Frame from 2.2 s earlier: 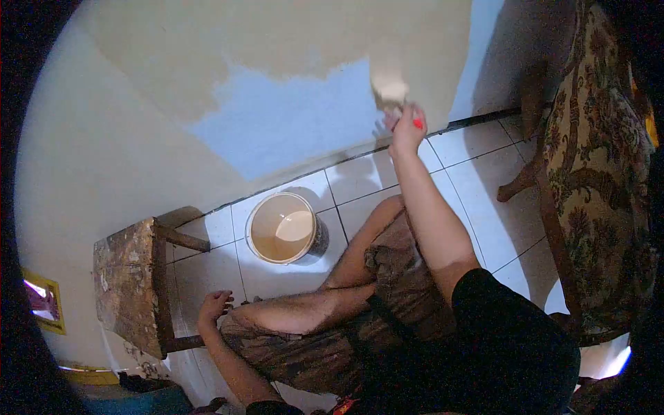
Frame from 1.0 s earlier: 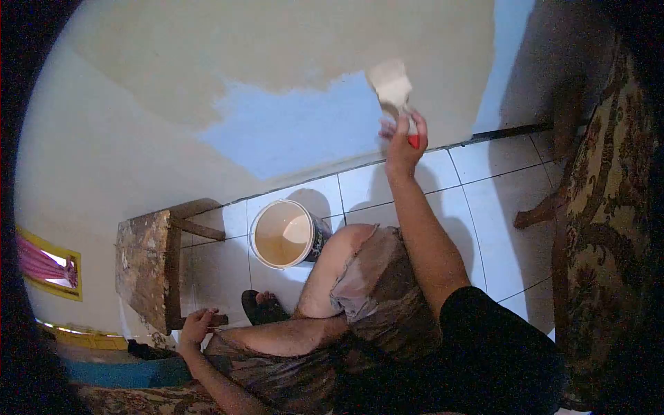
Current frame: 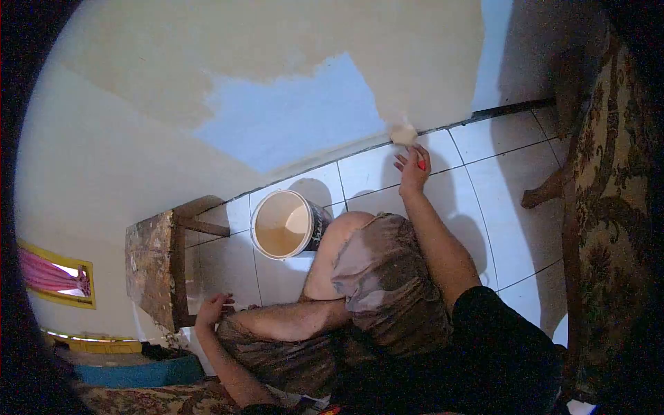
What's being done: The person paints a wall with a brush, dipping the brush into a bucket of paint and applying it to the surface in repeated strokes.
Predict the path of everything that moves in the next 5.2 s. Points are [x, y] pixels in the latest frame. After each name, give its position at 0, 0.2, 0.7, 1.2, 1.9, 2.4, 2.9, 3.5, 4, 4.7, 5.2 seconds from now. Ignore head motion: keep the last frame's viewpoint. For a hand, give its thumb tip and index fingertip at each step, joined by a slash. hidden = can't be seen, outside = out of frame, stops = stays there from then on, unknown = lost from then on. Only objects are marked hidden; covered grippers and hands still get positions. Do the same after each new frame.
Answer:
paintbrush with red-tipped handle: [408, 143] [409, 145] [405, 142] [406, 147] [407, 143] [389, 82] [386, 102] [395, 151] [398, 151] [394, 139] [345, 45]
right hand: [413, 148]/[416, 145] [414, 146]/[416, 145] [411, 140]/[413, 141] [414, 145]/[415, 145] [413, 142]/[413, 140] [400, 97]/[408, 91] [394, 99]/[395, 96] [400, 149]/[402, 146] [406, 154]/[406, 152] [400, 137]/[400, 136] [351, 60]/[367, 50]

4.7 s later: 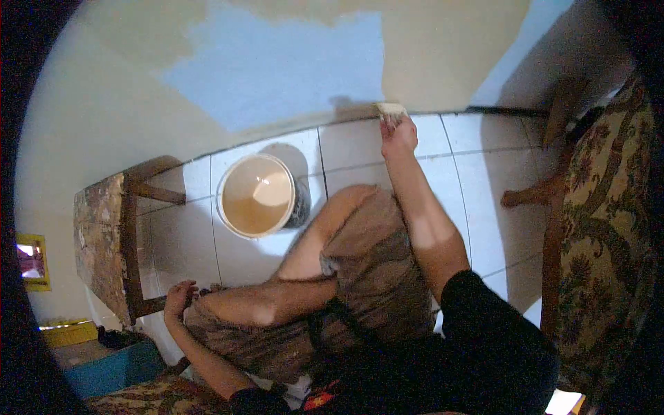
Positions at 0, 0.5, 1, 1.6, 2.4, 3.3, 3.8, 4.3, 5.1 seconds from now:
paintbrush with red-tipped handle: [394, 115] [425, 3] [387, 65] [392, 114] [391, 122] [379, 121] [395, 45] [402, 72] [385, 130]
left hand: [188, 280]/[193, 283] [189, 285]/[194, 285] [188, 285]/[195, 286] [188, 286]/[195, 287] [189, 286]/[195, 289] [186, 285]/[193, 287] [185, 286]/[193, 288] [187, 284]/[193, 285] [180, 344]/[186, 341]
right hand: [403, 115]/[401, 114] [435, 22]/[441, 18] [398, 63]/[401, 59] [397, 111]/[402, 110] [393, 133]/[399, 121] [388, 139]/[381, 125] [395, 69]/[395, 48] [421, 87]/[422, 79] [388, 136]/[391, 134]

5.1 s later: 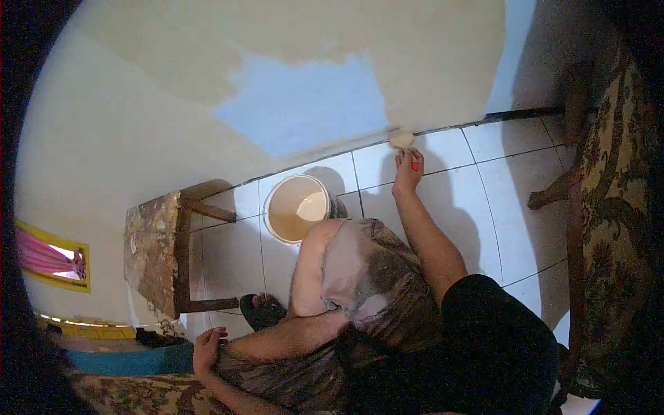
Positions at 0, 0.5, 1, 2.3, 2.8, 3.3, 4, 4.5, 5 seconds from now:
paintbrush with red-tipped handle: [406, 146] [408, 147] [410, 139] [396, 97] [384, 45] [412, 134] [420, 137] [408, 135] [399, 126]
left hand: [218, 329]/[224, 330] [219, 323]/[226, 327] [227, 316]/[232, 319] stops
right hand: [408, 152]/[411, 150] [407, 151]/[411, 149] [407, 138]/[412, 138] [399, 113]/[406, 108] [391, 53]/[397, 48] [414, 126]/[418, 121] [423, 137]/[426, 133] [412, 136]/[414, 132] [406, 125]/[406, 122]

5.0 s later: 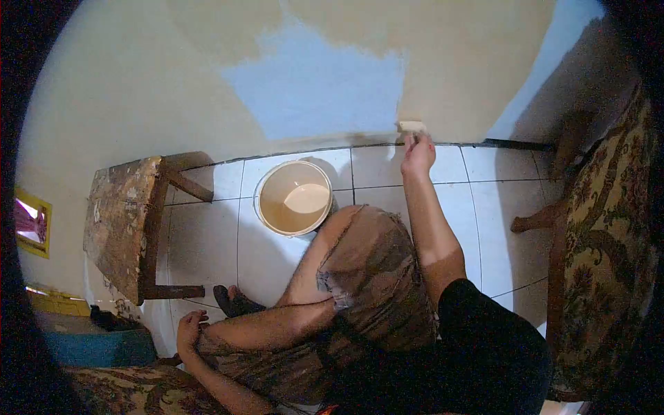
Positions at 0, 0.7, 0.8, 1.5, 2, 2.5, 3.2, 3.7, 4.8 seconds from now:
paintbrush with red-tipped handle: [414, 132] [427, 158] [422, 169] [285, 198] [293, 204] [285, 195] [293, 217] [301, 208] [415, 90]
left hand: [198, 311]/[205, 314] [207, 312]/[207, 315] [208, 305]/[207, 309] [227, 281]/[224, 280] [236, 276]/[233, 274] [239, 276]/[237, 275] [243, 257]/[245, 259] [269, 229]/[280, 244] [237, 260]/[242, 266]
right hand: [422, 133]/[421, 130] [432, 160]/[433, 156] [432, 171]/[430, 167] [289, 186]/[290, 189] [286, 202]/[289, 199] [289, 188]/[288, 188] [295, 218]/[295, 212] [302, 209]/[307, 207] [427, 108]/[428, 102]

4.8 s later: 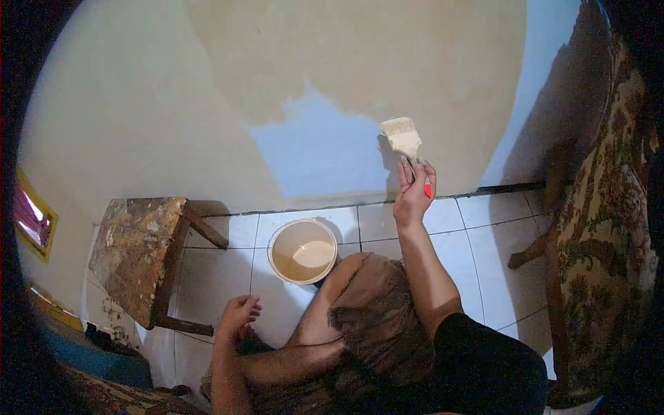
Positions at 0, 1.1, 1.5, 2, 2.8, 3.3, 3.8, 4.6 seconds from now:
paintbrush with red-tipped handle: [410, 151] [397, 187] [402, 138] [396, 204] [398, 209] [400, 202] [398, 203] [399, 196]
left hand: [255, 298]/[259, 304] [229, 320]/[227, 320] [234, 332]/[233, 335] [237, 327]/[239, 333] [237, 327]/[236, 333] [241, 326]/[240, 332] [242, 326]/[240, 332] [245, 325]/[244, 329]
right hand: [420, 166]/[421, 161] [399, 189]/[402, 187] [405, 150]/[409, 145] [394, 203]/[399, 202] [398, 210]/[399, 211] [401, 200]/[406, 201] [397, 203]/[402, 203] [396, 195]/[402, 195]

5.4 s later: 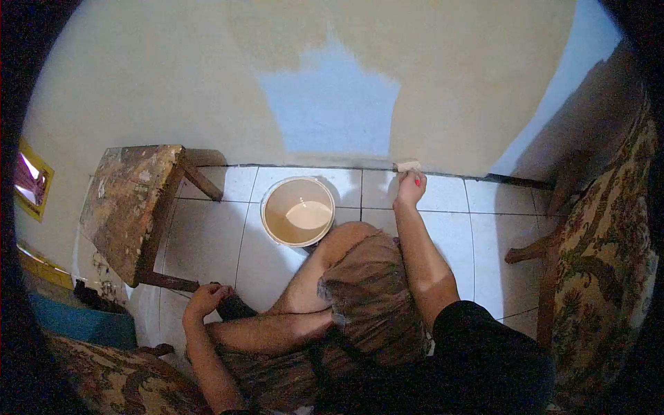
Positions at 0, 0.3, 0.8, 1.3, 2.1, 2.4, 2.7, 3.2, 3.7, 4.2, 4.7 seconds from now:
paintbrush with red-tipped handle: [411, 171] [412, 151] [401, 177] [400, 168] [409, 181] [408, 141] [434, 102] [412, 159] [424, 123] [446, 99] [426, 170]
right hand: [408, 170]/[413, 169] [415, 154]/[418, 154] [406, 173]/[406, 174] [399, 168]/[403, 166] [409, 180]/[414, 180] [409, 143]/[415, 143] [436, 114]/[443, 111] [412, 156]/[416, 154] [422, 136]/[431, 134] [456, 106]/[459, 105] [429, 170]/[433, 168]

